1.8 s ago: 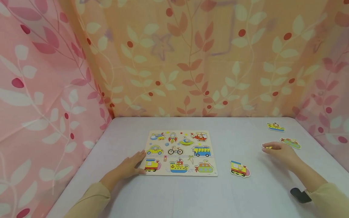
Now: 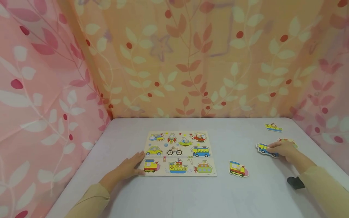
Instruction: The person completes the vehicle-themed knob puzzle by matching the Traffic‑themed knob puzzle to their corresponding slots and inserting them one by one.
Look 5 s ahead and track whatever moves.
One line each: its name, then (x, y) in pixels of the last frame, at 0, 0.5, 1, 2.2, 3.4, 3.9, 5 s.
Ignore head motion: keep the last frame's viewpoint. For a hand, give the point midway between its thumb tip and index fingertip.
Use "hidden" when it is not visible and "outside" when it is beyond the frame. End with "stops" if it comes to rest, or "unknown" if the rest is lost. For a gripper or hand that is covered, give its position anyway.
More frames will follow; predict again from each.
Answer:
blue and yellow bus puzzle piece: hidden hidden hidden (232, 147) (219, 149) (212, 149) (201, 151)

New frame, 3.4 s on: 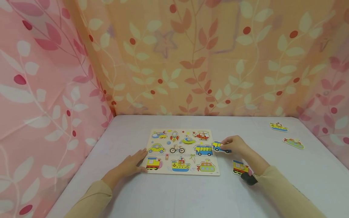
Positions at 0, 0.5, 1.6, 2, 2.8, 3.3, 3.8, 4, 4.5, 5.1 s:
blue and yellow bus puzzle piece: (222, 148) (215, 148) (204, 150) stops
red and yellow train puzzle piece: (242, 168) (242, 168) (242, 168) (242, 168) (242, 168) (242, 168) (242, 169) (241, 169) (239, 167) (220, 161)
left hand: (147, 162) (147, 162) (147, 162) (146, 162) (147, 156) (148, 151) (149, 147) (149, 147) unknown
right hand: (220, 148) (213, 148) (202, 151) (206, 148) (238, 153) (240, 168) (242, 171) (242, 171) (239, 167) (220, 162)

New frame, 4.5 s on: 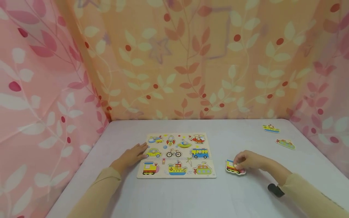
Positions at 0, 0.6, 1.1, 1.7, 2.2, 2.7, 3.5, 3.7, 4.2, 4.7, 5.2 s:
red and yellow train puzzle piece: (235, 168) (217, 163) (205, 164) (191, 165) (181, 166) (169, 170) (153, 169) (152, 169) stops
right hand: (235, 169) (216, 164) (204, 163) (189, 165) (179, 167) (167, 171) (154, 171) (153, 170) (149, 169) (148, 169) (163, 163)

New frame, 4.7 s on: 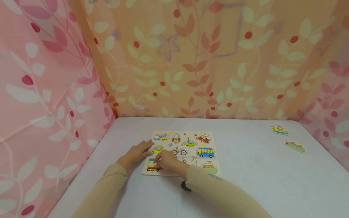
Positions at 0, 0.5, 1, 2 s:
right hand: (153, 166) (168, 161) (196, 155) (240, 146)

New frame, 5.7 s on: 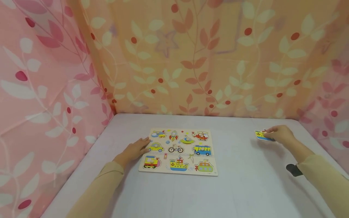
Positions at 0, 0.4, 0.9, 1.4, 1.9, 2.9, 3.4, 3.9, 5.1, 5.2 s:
yellow and blue ship puzzle piece: hidden hidden (255, 139) (249, 141) (237, 144) (220, 153) (211, 158) (203, 162) (180, 165) (180, 166)

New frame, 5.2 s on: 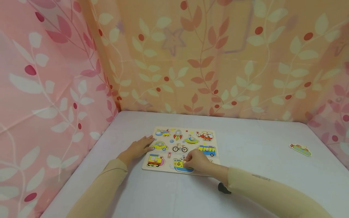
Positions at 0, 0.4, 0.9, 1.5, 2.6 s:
right hand: (183, 166) (182, 166) (196, 165) (224, 165) (273, 152)

